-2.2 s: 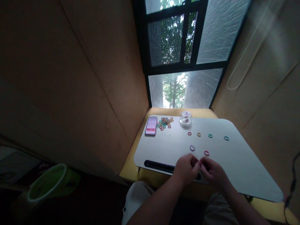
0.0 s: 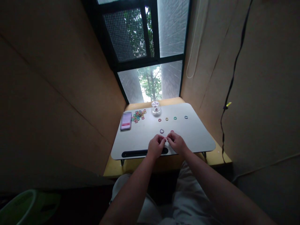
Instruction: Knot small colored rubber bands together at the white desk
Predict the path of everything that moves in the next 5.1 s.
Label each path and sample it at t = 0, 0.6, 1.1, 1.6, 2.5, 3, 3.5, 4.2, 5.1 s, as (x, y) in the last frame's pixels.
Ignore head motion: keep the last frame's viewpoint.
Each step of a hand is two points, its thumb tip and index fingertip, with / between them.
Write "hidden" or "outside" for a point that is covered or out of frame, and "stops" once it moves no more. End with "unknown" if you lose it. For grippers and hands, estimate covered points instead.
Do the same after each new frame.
red rubber band: (166, 139) (166, 138) (166, 137) (167, 134) (177, 132) (176, 132) (177, 130) (176, 127) (159, 119)
right hand: (167, 138)/(168, 140) (167, 139)/(168, 141) (168, 137)/(168, 140) (168, 135)/(169, 137) (181, 133)/(179, 130) (178, 132)/(178, 132) (178, 130)/(178, 131) (176, 125)/(178, 127) (159, 119)/(160, 119)

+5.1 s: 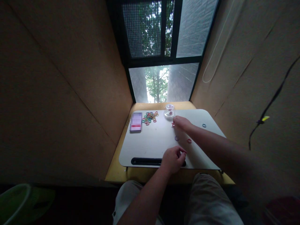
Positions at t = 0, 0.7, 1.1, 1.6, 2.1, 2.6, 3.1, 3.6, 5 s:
red rubber band: (147, 124) (147, 124) (147, 124) (147, 124) (147, 124) (149, 127) (151, 130) (160, 144) (181, 151)
left hand: (184, 153)/(186, 154) (182, 156)/(181, 160) (180, 155)/(176, 158) (178, 150)/(173, 155) (160, 134)/(154, 127) (157, 127)/(151, 123) (152, 129)/(152, 129) (161, 143)/(161, 144) (181, 153)/(178, 155)
right hand: (174, 124)/(175, 124) (192, 125)/(195, 129) (201, 141)/(204, 145) (202, 141)/(204, 145) (201, 140)/(202, 144) (200, 140)/(202, 143) (200, 140)/(202, 143) (201, 139)/(203, 145) (181, 153)/(180, 152)

